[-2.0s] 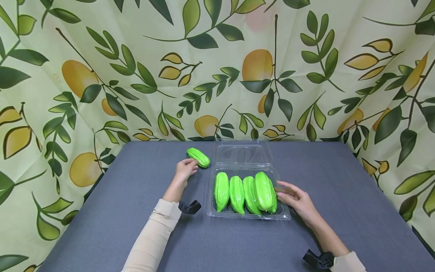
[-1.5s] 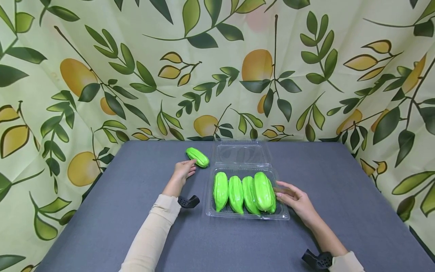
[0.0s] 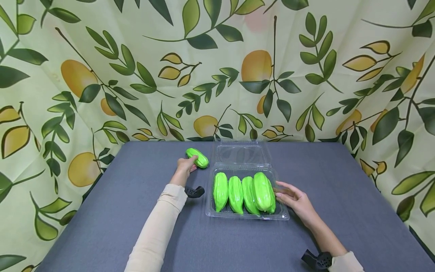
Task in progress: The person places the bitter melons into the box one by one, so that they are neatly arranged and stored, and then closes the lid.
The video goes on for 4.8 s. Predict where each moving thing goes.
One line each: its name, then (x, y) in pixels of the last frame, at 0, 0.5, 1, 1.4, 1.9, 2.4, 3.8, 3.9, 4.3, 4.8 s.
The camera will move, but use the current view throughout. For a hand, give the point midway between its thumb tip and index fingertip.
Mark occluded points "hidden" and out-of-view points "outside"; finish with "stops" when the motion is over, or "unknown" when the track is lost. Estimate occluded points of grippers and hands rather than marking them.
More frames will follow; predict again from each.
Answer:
green bitter melon: (198, 157) (197, 157) (197, 158) (197, 157) (199, 156) (200, 156) (208, 163) (209, 164) (213, 167) (217, 170)
left hand: (193, 159) (195, 160) (195, 160) (195, 160) (196, 158) (197, 159) (204, 167) (205, 167) (209, 170) (213, 173)

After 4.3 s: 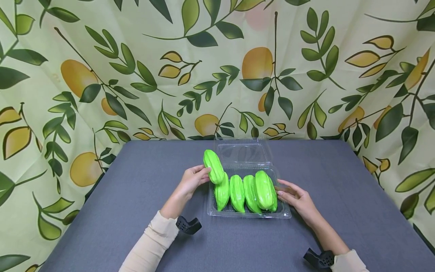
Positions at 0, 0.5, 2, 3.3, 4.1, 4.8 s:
green bitter melon: (214, 166) (218, 169) (235, 178) (241, 183) (234, 188) (235, 188)
left hand: (210, 169) (214, 172) (230, 179) (239, 182) (232, 185) (223, 179)

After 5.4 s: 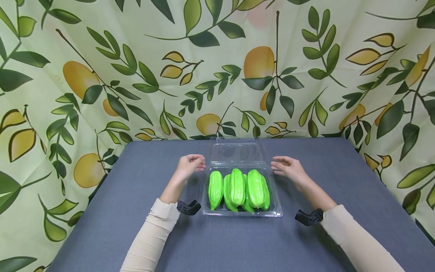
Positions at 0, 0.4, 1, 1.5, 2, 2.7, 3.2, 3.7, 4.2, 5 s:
left hand: (205, 160) (205, 157) (211, 158) (210, 158) (209, 156) (208, 145) (207, 141) (207, 145) (206, 148) (205, 155)
right hand: (276, 161) (273, 158) (269, 158) (270, 157) (270, 156) (271, 156) (275, 148) (275, 147) (276, 150) (281, 152)

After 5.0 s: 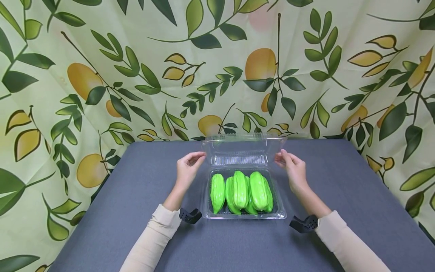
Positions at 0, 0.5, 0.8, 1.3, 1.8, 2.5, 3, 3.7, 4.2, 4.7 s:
clear plastic clamshell box: (243, 177) (243, 180) (243, 181) (244, 185) (244, 188) (244, 189) stops
left hand: (206, 156) (204, 158) (201, 160) (201, 161) (203, 166) (206, 176) (207, 184) (208, 190) (207, 194) (209, 204)
right hand: (282, 153) (286, 156) (286, 158) (284, 161) (286, 165) (284, 176) (285, 183) (286, 196) (285, 203) (284, 214)

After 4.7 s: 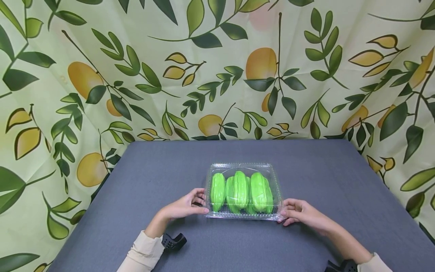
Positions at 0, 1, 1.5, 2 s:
green bitter melon: (241, 190) (240, 178) (237, 170) (237, 169)
clear plastic clamshell box: (243, 191) (241, 179) (239, 171) (239, 170)
left hand: (209, 203) (211, 205) (210, 195) (209, 194)
right hand: (284, 214) (278, 206) (275, 195) (275, 193)

